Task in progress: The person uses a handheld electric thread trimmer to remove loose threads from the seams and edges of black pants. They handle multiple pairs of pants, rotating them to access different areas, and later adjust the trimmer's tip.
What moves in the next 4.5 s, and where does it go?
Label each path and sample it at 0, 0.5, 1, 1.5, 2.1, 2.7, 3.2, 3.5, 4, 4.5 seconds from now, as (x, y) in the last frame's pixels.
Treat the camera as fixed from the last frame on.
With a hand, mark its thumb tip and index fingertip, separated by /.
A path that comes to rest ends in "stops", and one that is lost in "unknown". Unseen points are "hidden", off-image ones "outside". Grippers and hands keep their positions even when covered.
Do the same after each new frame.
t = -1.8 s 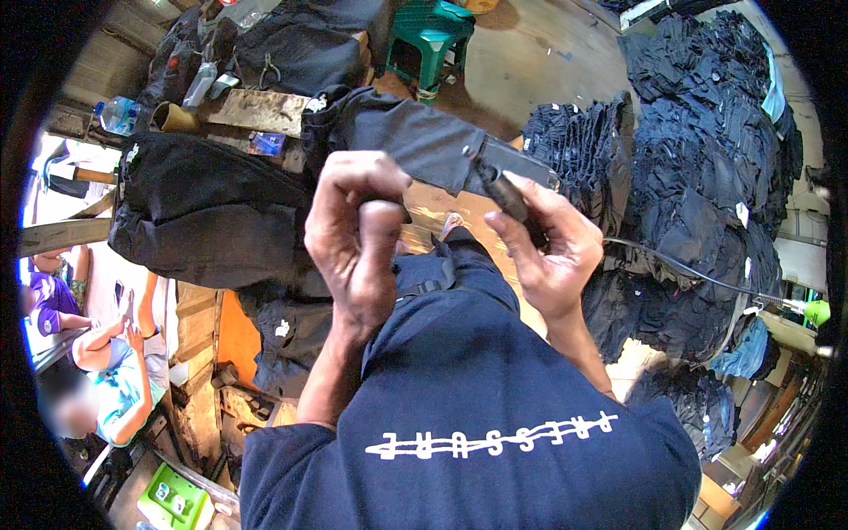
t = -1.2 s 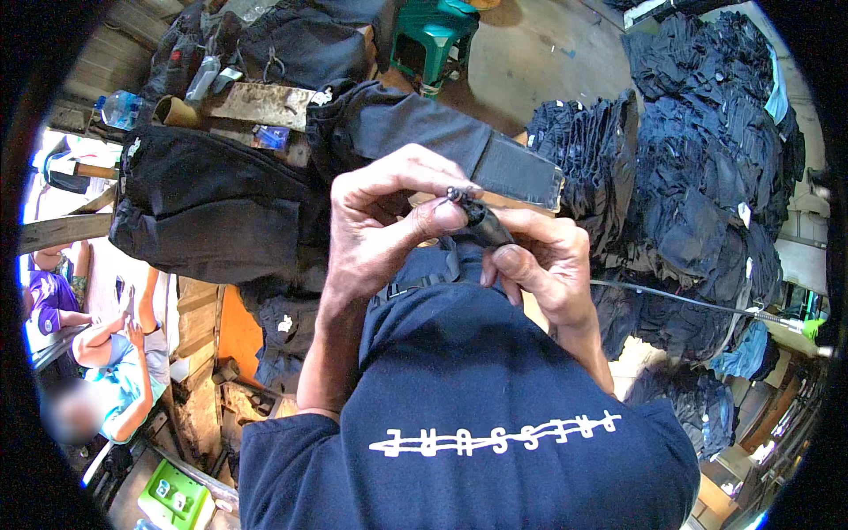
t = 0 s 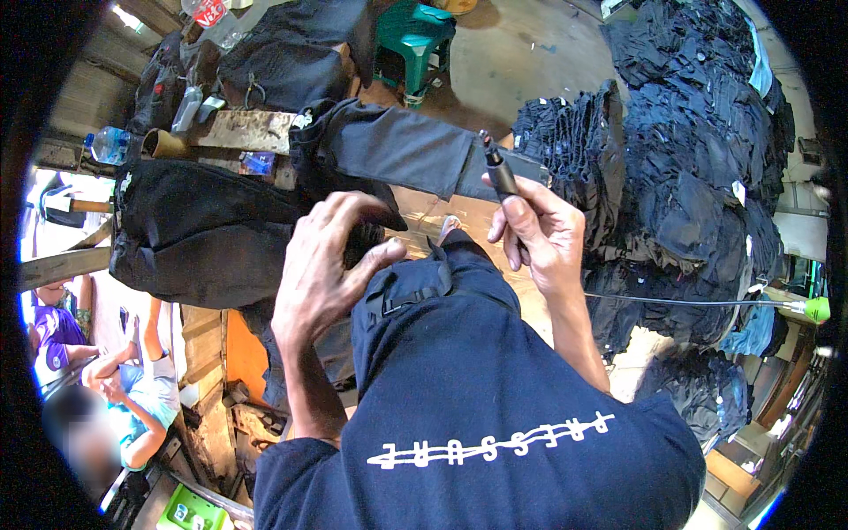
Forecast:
black handheld rotary thread trimmer: (502, 179) (501, 207) (487, 208) (486, 222) (578, 202) (584, 192) (558, 195) (561, 173) (563, 179) (573, 190)
left hand: (395, 239)/(375, 212) (463, 211)/(454, 171) (427, 215)/(428, 216) (393, 188)/(388, 187) (354, 137)/(381, 121) (517, 178)/(515, 163) (488, 191)/(483, 184) (450, 158)/(452, 165) (508, 198)/(492, 129) (457, 158)/(454, 154)
right hand: (509, 198)/(489, 178) (501, 234)/(494, 199) (478, 223)/(492, 189) (493, 235)/(503, 202) (568, 215)/(585, 186) (602, 215)/(613, 178) (590, 212)/(582, 177) (576, 195)/(584, 159) (573, 204)/(586, 161) (581, 213)/(594, 172)

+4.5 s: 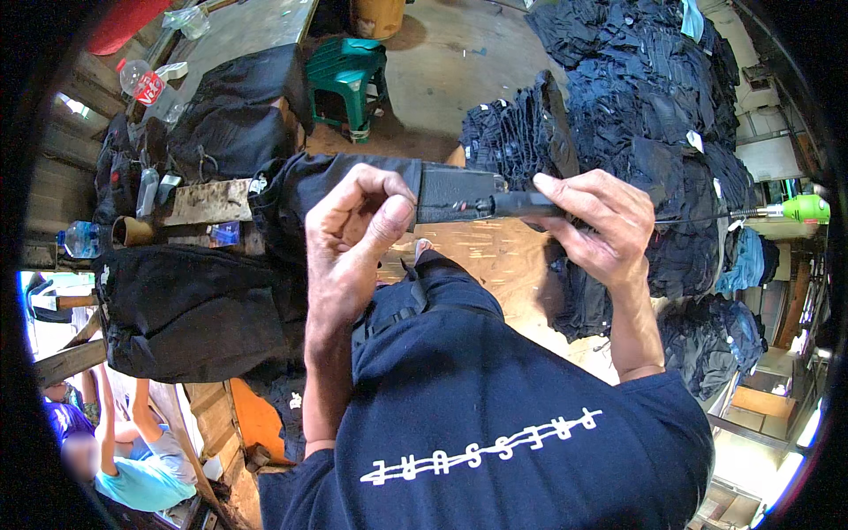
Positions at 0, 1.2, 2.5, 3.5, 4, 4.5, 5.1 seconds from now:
black handheld rotary thread trimmer: (521, 204) (501, 212) (497, 215) (486, 220) (524, 227) (536, 232) (526, 245)
left hand: (405, 205)/(402, 201) (406, 217)/(399, 223) (406, 187)/(400, 187) (345, 149)/(345, 159) (319, 142)/(303, 105) (474, 232)/(471, 214) (452, 245)/(445, 235)
right hand: (534, 221)/(536, 183) (480, 226)/(482, 214) (490, 232)/(484, 197) (492, 228)/(486, 213) (520, 246)/(522, 211) (536, 258)/(539, 215) (542, 265)/(535, 228)

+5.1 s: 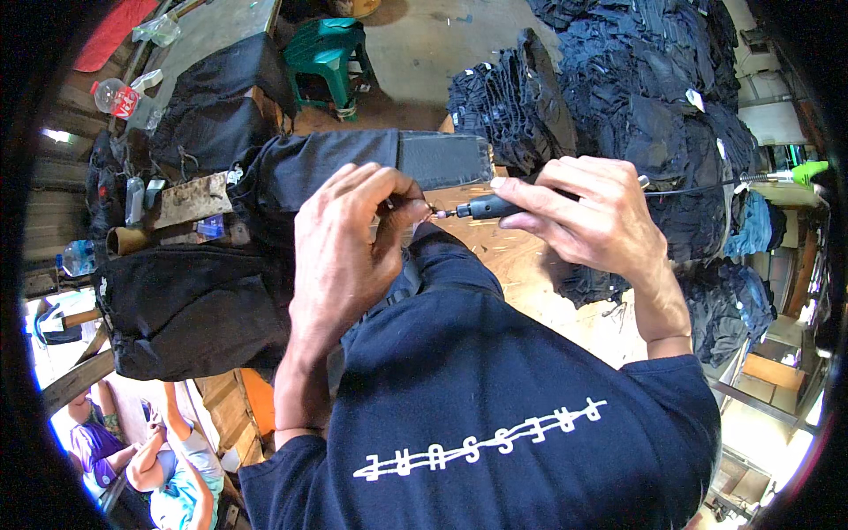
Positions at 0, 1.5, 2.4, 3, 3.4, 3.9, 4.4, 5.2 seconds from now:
black handheld rotary thread trimmer: (493, 207) (530, 71) (612, 8) (663, 2) (681, 0) outside outside (691, 2)
left hand: (410, 213)/(400, 204) outside/(439, 7) outside outside outside outside outside outside
right hand: (515, 229)/(500, 187) (540, 70)/(515, 84) (597, 7)/(620, 3) (654, 2)/(679, 4) (671, 1)/(698, 6) outside outside outside/(701, 3)

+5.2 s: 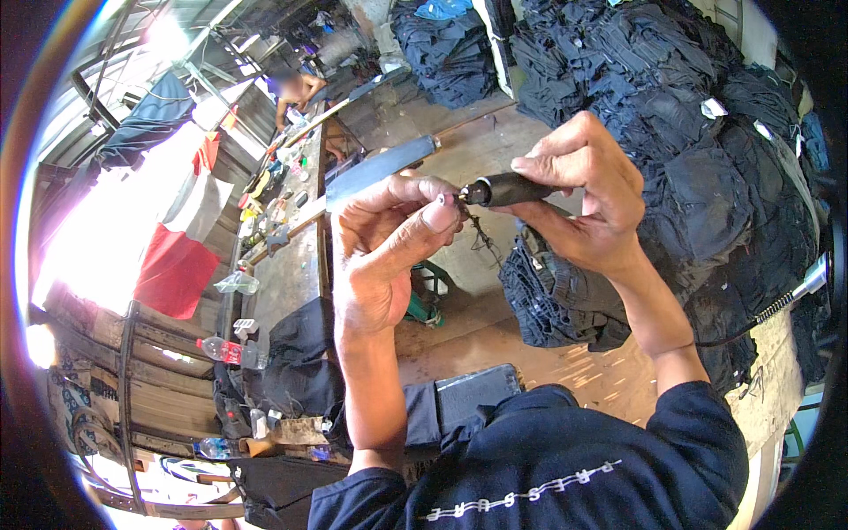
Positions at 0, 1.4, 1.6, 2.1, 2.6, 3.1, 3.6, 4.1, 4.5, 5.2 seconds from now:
black handheld rotary thread trimmer: (511, 188) (496, 178) (488, 205) (518, 154) (486, 146) (488, 150) (490, 153) (475, 170) (472, 183) (478, 187)
left hand: (436, 216)/(438, 195) (418, 211)/(408, 202) (395, 197)/(395, 199) (350, 221)/(361, 217) (439, 182)/(417, 134) (417, 185)/(411, 176) (324, 199)/(341, 171) (437, 194)/(421, 190) (420, 220)/(411, 210) (394, 208)/(391, 203)
right hand: (495, 214)/(520, 173) (498, 201)/(508, 167) (486, 212)/(497, 182) (518, 164)/(536, 139) (510, 142)/(507, 131) (516, 147)/(503, 134) (515, 151)/(506, 137) (511, 160)/(495, 152) (507, 174)/(493, 170) (505, 178)/(499, 175)

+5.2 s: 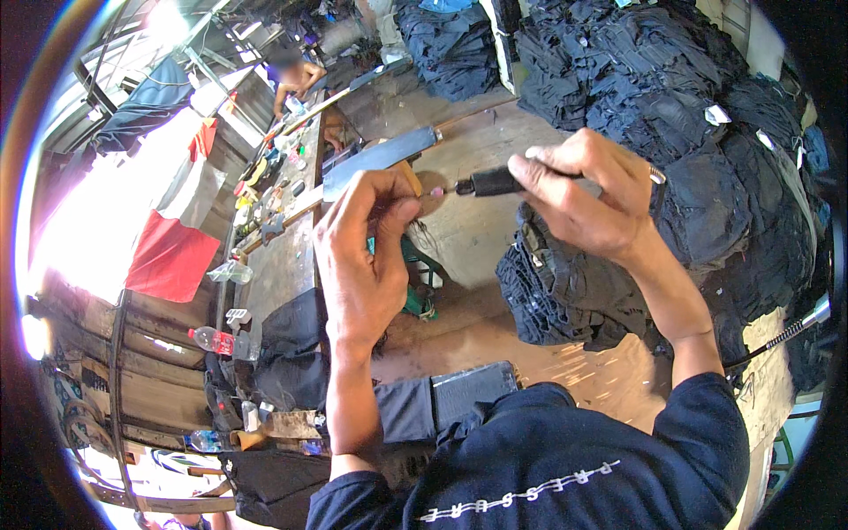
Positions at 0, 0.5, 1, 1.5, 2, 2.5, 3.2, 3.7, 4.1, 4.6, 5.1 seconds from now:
black handheld rotary thread trimmer: (496, 182) (497, 216) (524, 207) (509, 212) (505, 227) (508, 250) (503, 174) (491, 172) (502, 170) (496, 186) (488, 200)
left hand: (403, 200)/(400, 194) (429, 212)/(428, 202) (446, 227)/(440, 226) (469, 220)/(447, 184) (436, 229)/(444, 213) (443, 245)/(430, 238) (431, 223)/(426, 223) (374, 306)/(353, 291) (424, 255)/(377, 211) (439, 223)/(423, 166) (420, 201)/(417, 191)
right hand: (522, 173)/(519, 171) (509, 224)/(501, 196) (532, 203)/(506, 187) (522, 215)/(497, 180) (512, 245)/(495, 198) (515, 268)/(498, 230) (506, 187)/(503, 154) (489, 184)/(496, 152) (486, 187)/(507, 151) (493, 204)/(507, 169) (485, 218)/(495, 185)

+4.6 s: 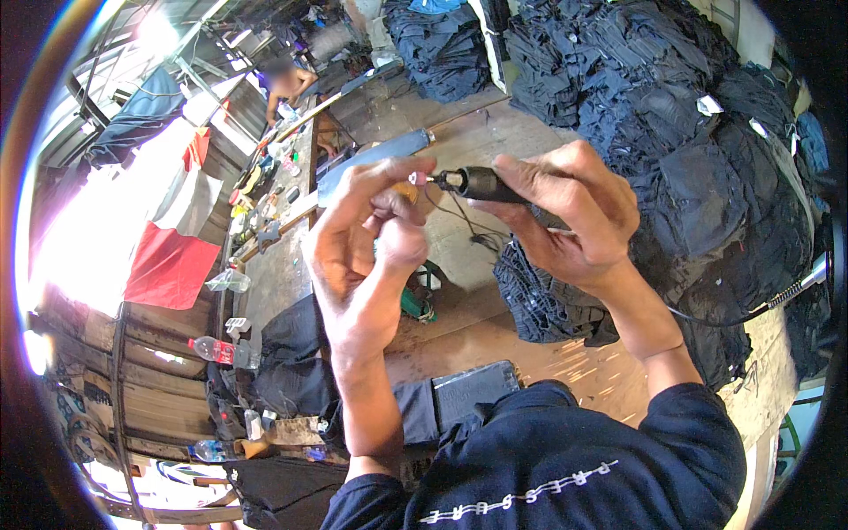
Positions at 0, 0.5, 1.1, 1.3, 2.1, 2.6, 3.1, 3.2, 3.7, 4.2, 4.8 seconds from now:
black handheld rotary thread trimmer: (488, 184) (480, 199) (479, 179) (495, 156) (468, 186) (459, 202) (474, 217) (475, 217) (489, 226) (495, 198) (477, 206)
left hand: (430, 224)/(413, 167) (411, 203)/(408, 192) (391, 274)/(378, 263) (385, 313)/(372, 301) (367, 221)/(321, 150) (425, 224)/(364, 165) (415, 240)/(420, 199) (418, 244)/(417, 208) (438, 251)/(420, 227) (315, 266)/(333, 236) (423, 225)/(423, 206)
right hand: (485, 203)/(498, 167) (478, 217)/(486, 183) (488, 195)/(488, 163) (495, 179)/(507, 144) (482, 205)/(477, 168) (483, 213)/(470, 189) (478, 224)/(483, 202) (478, 226)/(486, 202) (486, 238)/(492, 205) (492, 216)/(496, 182) (495, 221)/(482, 187)

